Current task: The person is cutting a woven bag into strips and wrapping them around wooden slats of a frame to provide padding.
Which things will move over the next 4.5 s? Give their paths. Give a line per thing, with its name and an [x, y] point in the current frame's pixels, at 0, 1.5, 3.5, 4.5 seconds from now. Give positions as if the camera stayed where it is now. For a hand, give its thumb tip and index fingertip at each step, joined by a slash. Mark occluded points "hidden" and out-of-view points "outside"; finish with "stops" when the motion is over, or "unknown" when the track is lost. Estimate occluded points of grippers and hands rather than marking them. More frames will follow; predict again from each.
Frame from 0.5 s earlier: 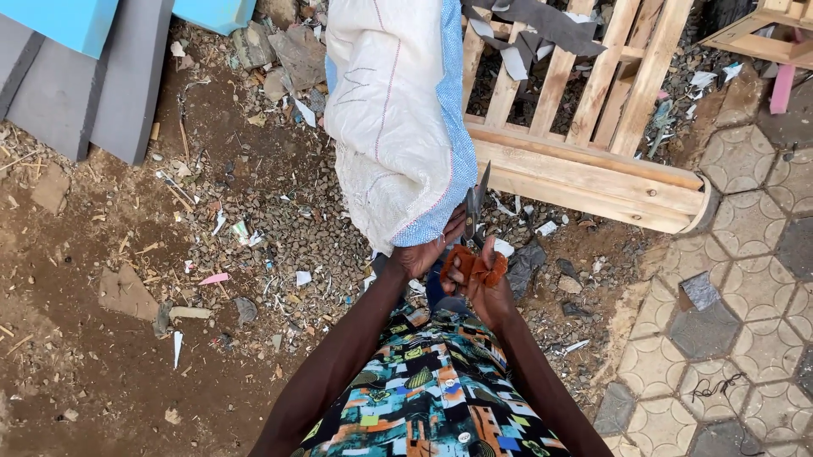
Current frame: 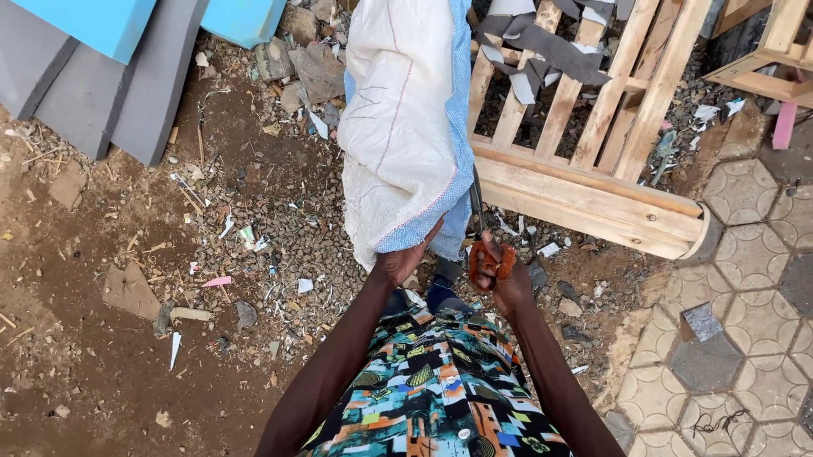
white and blue woven bag: [406, 133] [404, 68] stops
scissors with orange handles: [485, 239] [472, 157] [494, 125] [487, 113]
left hand: [414, 227]/[437, 202] [394, 153]/[417, 129] [474, 89]/[460, 66] [438, 143]/[453, 136]
right hand: [488, 239]/[482, 259] [489, 163]/[454, 189] [507, 123]/[474, 150] [491, 107]/[473, 145]

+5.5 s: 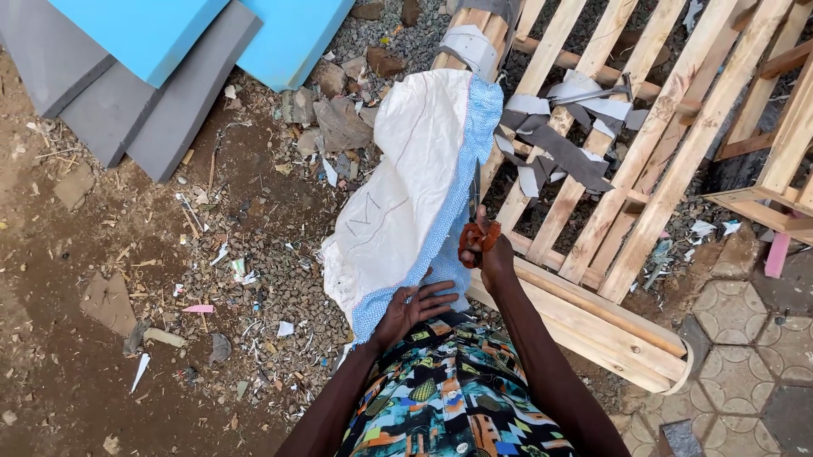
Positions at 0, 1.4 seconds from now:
white and blue woven bag: [413, 203] [399, 140]
scissors with orange handles: [476, 218] [408, 179]
left hand: [416, 286]/[448, 285] [426, 189]/[434, 163]
right hand: [481, 214]/[467, 239] [402, 184]/[394, 225]

